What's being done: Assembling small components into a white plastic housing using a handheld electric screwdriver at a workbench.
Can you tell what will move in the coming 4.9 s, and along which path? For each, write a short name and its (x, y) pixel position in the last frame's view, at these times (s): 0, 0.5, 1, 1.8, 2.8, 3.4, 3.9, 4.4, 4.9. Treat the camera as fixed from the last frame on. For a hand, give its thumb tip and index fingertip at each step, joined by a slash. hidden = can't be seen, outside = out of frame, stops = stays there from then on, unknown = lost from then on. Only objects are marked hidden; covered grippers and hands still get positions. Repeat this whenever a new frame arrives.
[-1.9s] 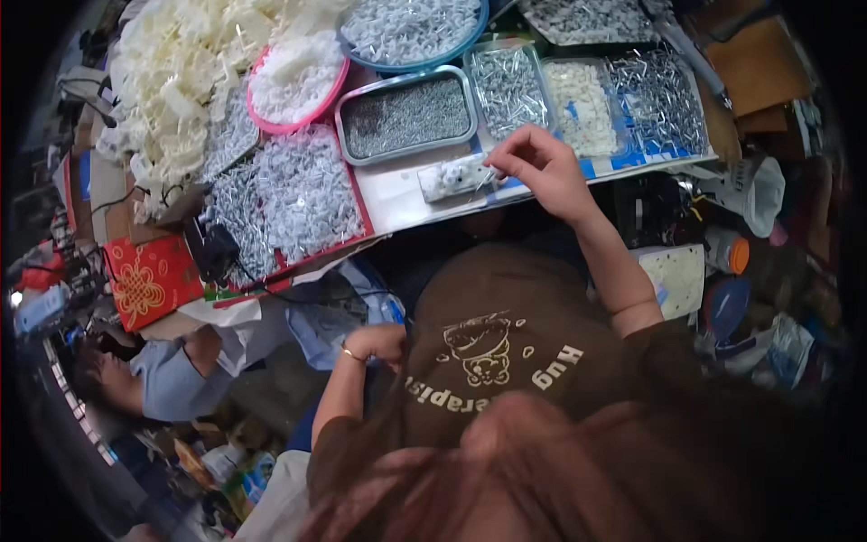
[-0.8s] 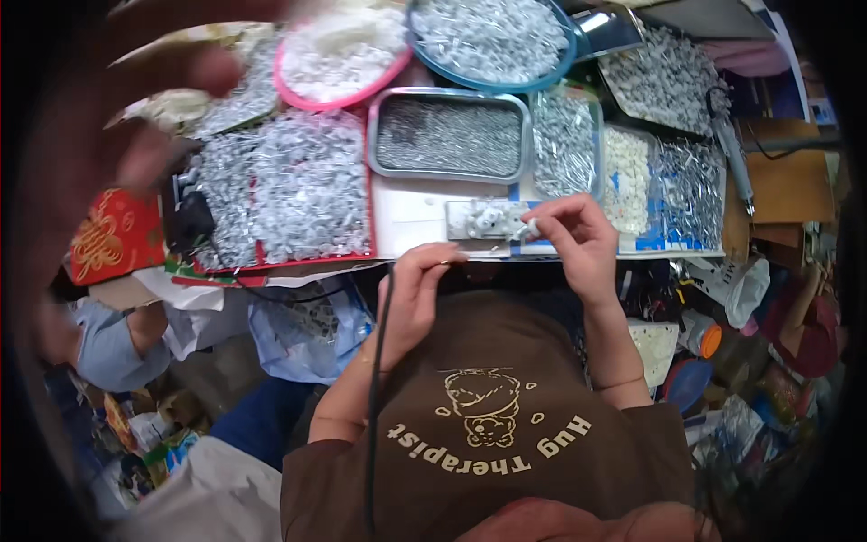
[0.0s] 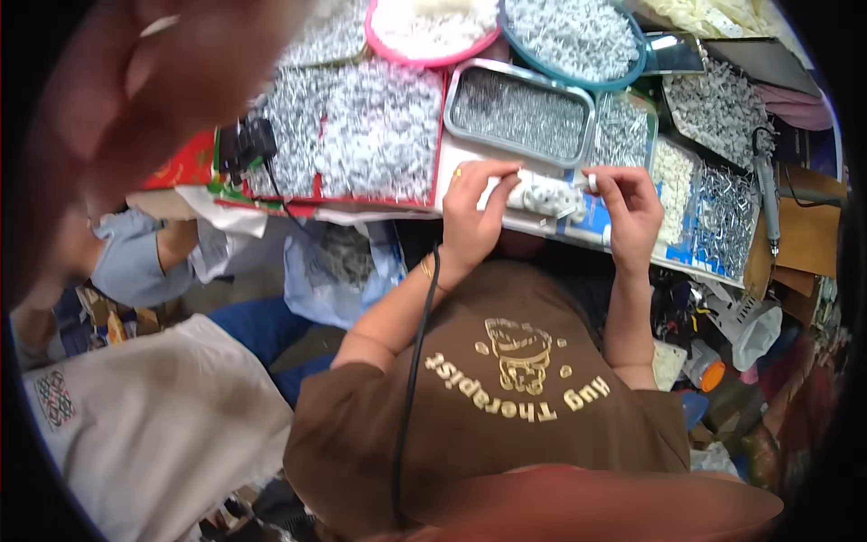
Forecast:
left hand: (512, 178)/(516, 168) (508, 175)/(510, 165) (515, 185)/(520, 175) (523, 192)/(531, 191) (525, 195)/(522, 189) (497, 169)/(495, 159) (521, 188)/(518, 180) (466, 152)/(459, 136) (454, 154)/(446, 136)
right hand: (601, 177)/(600, 173) (580, 196)/(581, 190) (551, 196)/(555, 190) (554, 196)/(555, 185) (553, 195)/(555, 185) (582, 186)/(583, 177) (583, 186)/(580, 181) (606, 157)/(567, 130) (499, 205)/(467, 216)

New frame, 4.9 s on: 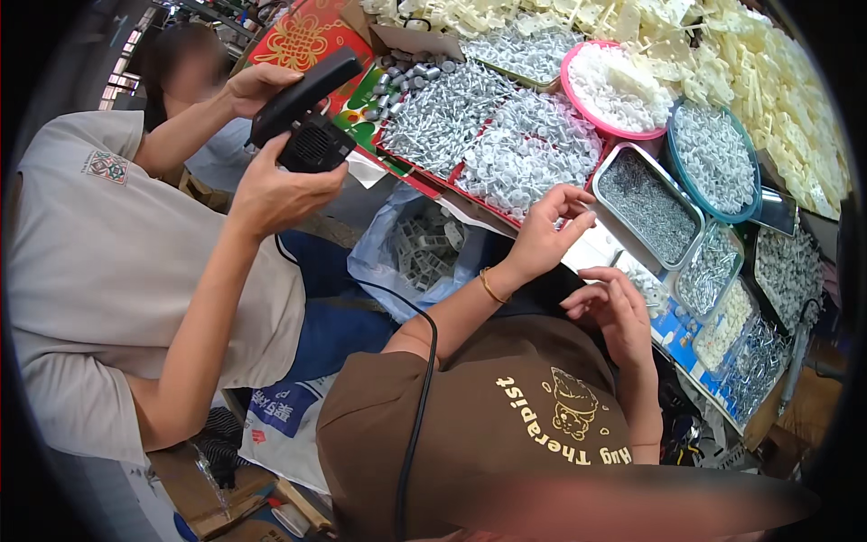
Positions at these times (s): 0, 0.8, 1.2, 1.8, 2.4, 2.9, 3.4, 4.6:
left hand: (591, 218)/(590, 200) (602, 232)/(603, 214) (599, 227)/(600, 223) (603, 231)/(603, 225) (462, 108)/(454, 99) (517, 136)/(517, 127) (534, 161)/(534, 150) (385, 100)/(369, 100)
right hand: (616, 278)/(581, 274) (683, 303)/(670, 296) (679, 298)/(672, 292) (737, 303)/(739, 301) (766, 296)/(770, 295) (759, 269)/(763, 269) (764, 255)/(769, 256) (762, 266)/(766, 258)

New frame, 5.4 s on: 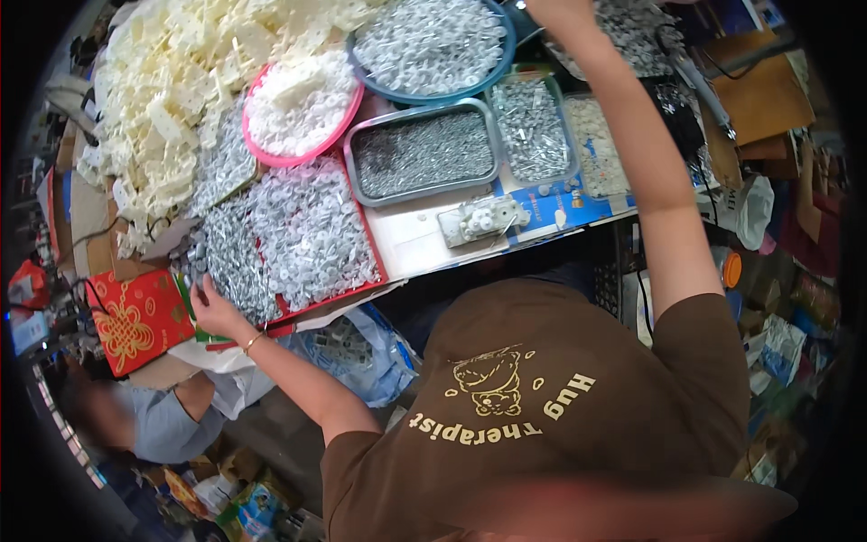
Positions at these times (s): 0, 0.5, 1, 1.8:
round grey plastic gear: hidden (334, 205) (502, 204) (508, 209)
left hand: (204, 281)/(196, 289) (344, 211)/(320, 197) (509, 219)/(496, 195) (506, 223)/(497, 186)

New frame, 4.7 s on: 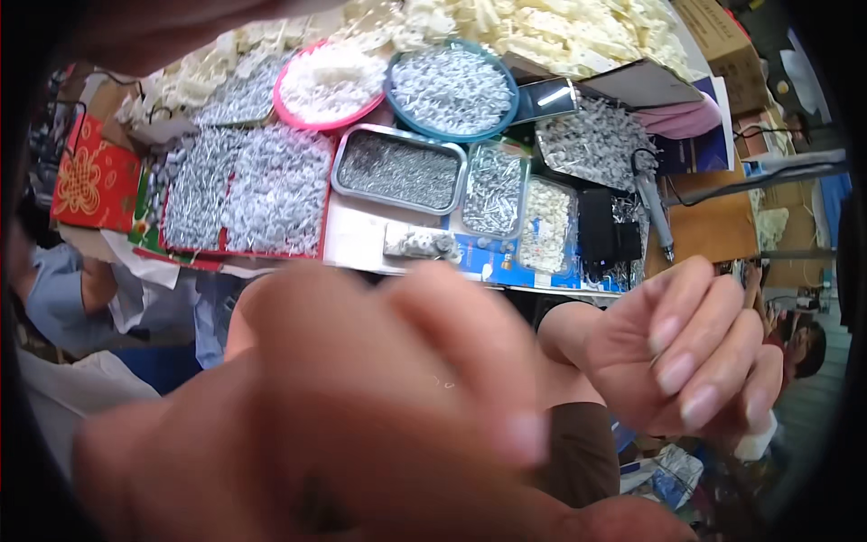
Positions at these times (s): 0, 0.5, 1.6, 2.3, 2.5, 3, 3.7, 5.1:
white plastic housing cover with holes: (756, 436) (614, 247) (475, 187) (476, 203) (471, 207) (422, 238) (422, 240) hidden
right hand: (767, 432)/(740, 415) (699, 235)/(667, 202) (489, 190)/(480, 187) (488, 207)/(483, 202) (479, 215)/(482, 199) (429, 251)/(432, 217) (427, 255)/(426, 223) (458, 247)/(453, 225)

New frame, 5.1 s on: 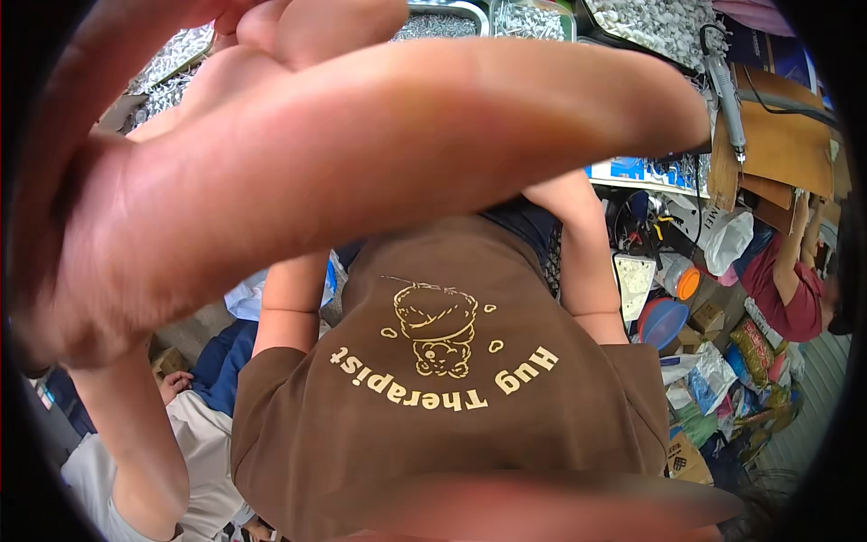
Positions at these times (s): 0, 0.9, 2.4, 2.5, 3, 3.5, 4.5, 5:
left hand: (442, 152)/(438, 105) (426, 155)/(426, 116) (422, 153)/(427, 120) (428, 156)/(429, 116) (443, 149)/(422, 119) (414, 150)/(422, 117) (411, 68)/(406, 62) (406, 58)/(403, 58)
right hand: (490, 142)/(480, 113) (485, 153)/(474, 113) (453, 191)/(471, 169) (459, 188)/(477, 170) (492, 128)/(498, 130) (580, 102)/(586, 101) (499, 155)/(489, 145) (441, 64)/(450, 52)

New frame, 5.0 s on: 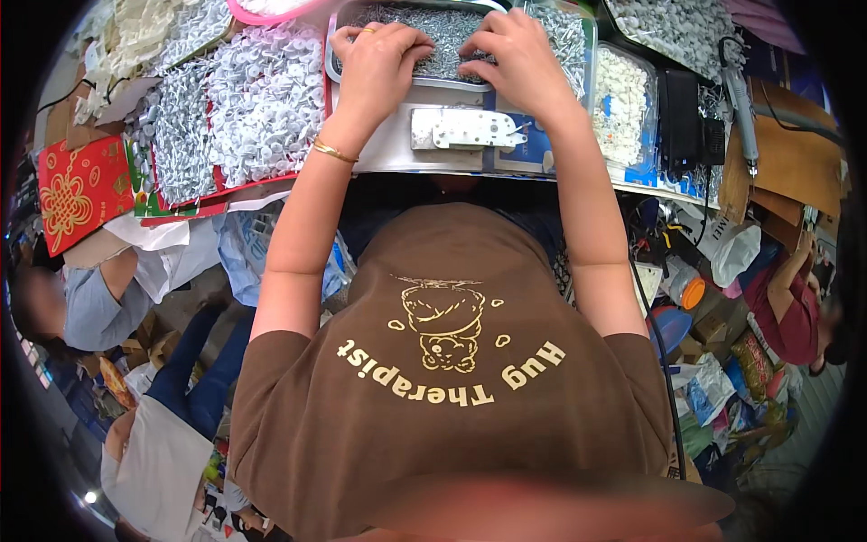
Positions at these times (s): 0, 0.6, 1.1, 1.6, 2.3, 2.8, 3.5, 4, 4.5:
grey electric screwdriver: (741, 115) (741, 115) (741, 115) (741, 115) (741, 115) (741, 115) (741, 115) (731, 97) (795, 130)
left hand: (427, 53)/(425, 53) (426, 105)/(425, 104) (426, 77)/(420, 77) (432, 57)/(426, 54) (431, 153)/(434, 149) (427, 58)/(421, 55) (475, 148)/(469, 140) (430, 85)/(427, 76) (435, 61)/(426, 61)
right hand: (463, 61)/(473, 49) (467, 66)/(477, 59) (486, 120)/(491, 113) (465, 64)/(474, 56) (502, 98)/(507, 93) (508, 76)/(512, 72) (487, 48)/(492, 41) (739, 123)/(753, 116) (769, 133)/(794, 126)

